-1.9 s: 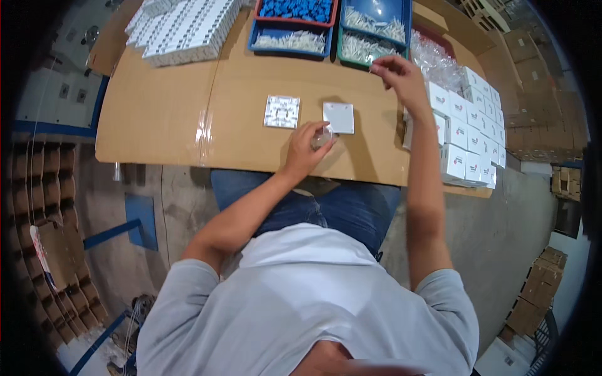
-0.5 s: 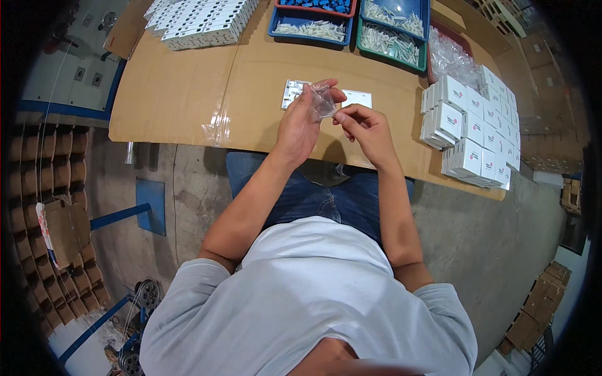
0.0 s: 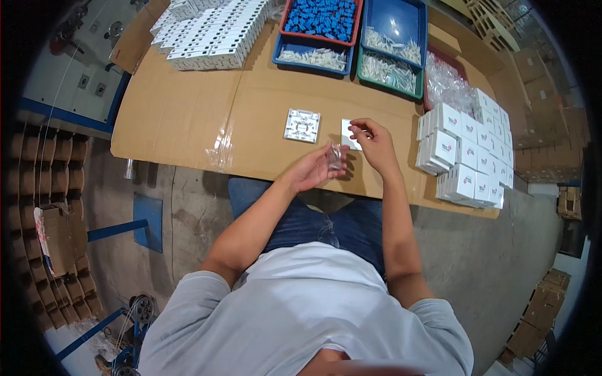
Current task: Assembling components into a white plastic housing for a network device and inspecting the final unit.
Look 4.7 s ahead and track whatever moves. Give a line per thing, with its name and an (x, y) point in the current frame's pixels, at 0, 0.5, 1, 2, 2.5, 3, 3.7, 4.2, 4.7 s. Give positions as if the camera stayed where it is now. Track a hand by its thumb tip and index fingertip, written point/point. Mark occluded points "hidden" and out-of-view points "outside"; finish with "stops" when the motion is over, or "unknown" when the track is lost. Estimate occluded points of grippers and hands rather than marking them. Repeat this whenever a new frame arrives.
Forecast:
white plastic wall plug: hidden hidden hidden (331, 47) (342, 134) (336, 138) hidden hidden hidden
left hand: (326, 140)/(346, 146) (333, 144)/(351, 152) (338, 146)/(355, 154) (329, 143)/(349, 150) (326, 140)/(346, 147) (325, 142)/(341, 144) (323, 140)/(341, 150) (327, 144)/(345, 153) (327, 146)/(345, 155)
right hand: (354, 127)/(351, 124) (318, 59)/(313, 58) (294, 54)/(288, 50) (334, 48)/(330, 45) (344, 137)/(343, 130) (339, 138)/(337, 137) (343, 141)/(341, 135) (362, 77)/(364, 70) (403, 81)/(399, 74)

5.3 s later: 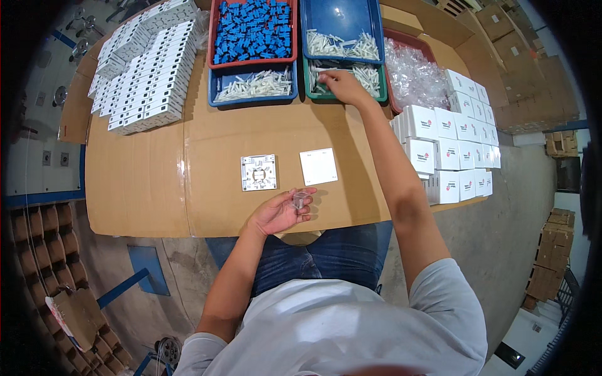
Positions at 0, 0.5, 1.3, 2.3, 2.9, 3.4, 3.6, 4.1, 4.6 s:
small clear plastic bag: (300, 200) (300, 203) (299, 202) (293, 195) (290, 202) (286, 208) (285, 206) (290, 191) (284, 177)
small metal screw: hidden hidden (332, 77) (306, 170) (288, 193) hidden hidden hidden hidden
left hand: (291, 188)/(314, 191) (293, 191)/(315, 194) (287, 190)/(312, 193) (273, 182)/(307, 176) (272, 190)/(301, 182) (268, 188)/(300, 176) (259, 188)/(305, 183) (312, 200)/(277, 174) (293, 182)/(277, 168)
right hand: (323, 77)/(321, 77) (322, 88)/(316, 86) (337, 79)/(337, 76) (315, 164)/(308, 155) (301, 195)/(297, 191) (289, 216)/(289, 209) (299, 203)/(297, 194) (305, 196)/(301, 187) (304, 175)/(297, 165)

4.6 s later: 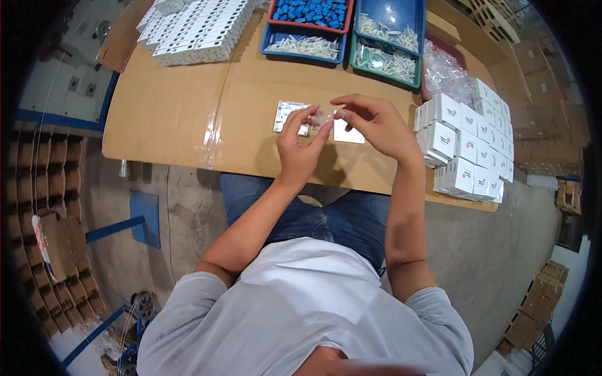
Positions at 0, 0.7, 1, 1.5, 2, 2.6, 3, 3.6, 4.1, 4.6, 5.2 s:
small clear plastic bag: (322, 118) (333, 149) (332, 146) (331, 147) (338, 144) (332, 147) (326, 143) (319, 131) (319, 133) (317, 135) (317, 140)
white plastic wall plug: hidden hidden hidden hidden hidden hidden (386, 13) (393, 71) (325, 114) hidden hidden
left hand: (328, 125)/(317, 108) (339, 151)/(334, 135) (336, 151)/(333, 135) (338, 151)/(333, 134) (345, 148)/(342, 131) (338, 150)/(335, 133) (336, 147)/(332, 131) (311, 115)/(324, 114) (306, 118)/(329, 125) (303, 119)/(325, 126) (305, 129)/(324, 135)
right hand: (342, 116)/(336, 109) (363, 29)/(363, 24) (361, 31)/(360, 24) (376, 21)/(379, 18) (406, 27)/(407, 23) (378, 23)/(382, 24) (391, 15)/(388, 15) (401, 76)/(396, 58) (332, 118)/(329, 110) (327, 123)/(322, 121) (319, 127)/(318, 126)

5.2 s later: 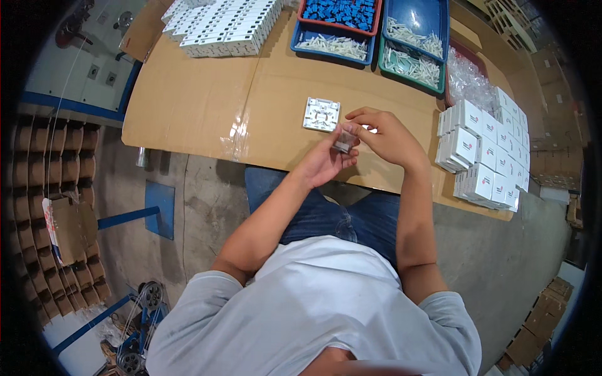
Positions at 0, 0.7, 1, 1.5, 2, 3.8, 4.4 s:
small clear plastic bag: (346, 138) (349, 151) stops
left hand: (335, 126)/(352, 134) (346, 136)/(363, 151) (346, 138)/(363, 153) (347, 140)/(364, 156) (348, 143)/(365, 158) (346, 142)/(362, 160) (344, 139)/(362, 157)
right hand: (350, 125)/(349, 124) (346, 56)/(337, 55) (345, 41)/(338, 40) (327, 37)/(320, 37) (315, 51)/(305, 47) (362, 53)/(357, 52) (362, 38)/(362, 39)

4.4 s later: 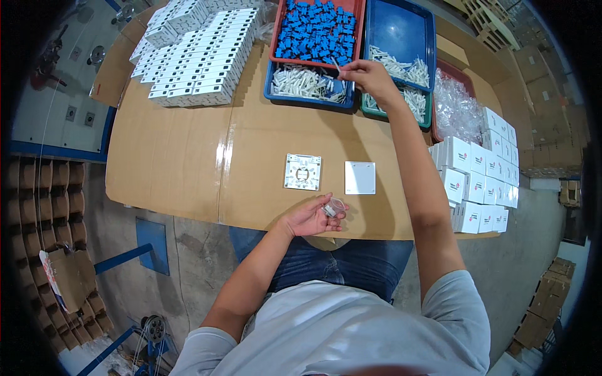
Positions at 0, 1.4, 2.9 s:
thin white plastic piece: (336, 65) (344, 192) hidden
left hand: (328, 192)/(347, 208) (311, 187)/(337, 190) (332, 199)/(336, 193)
right hand: (343, 77)/(343, 76) (351, 190)/(350, 182) (354, 204)/(356, 189)

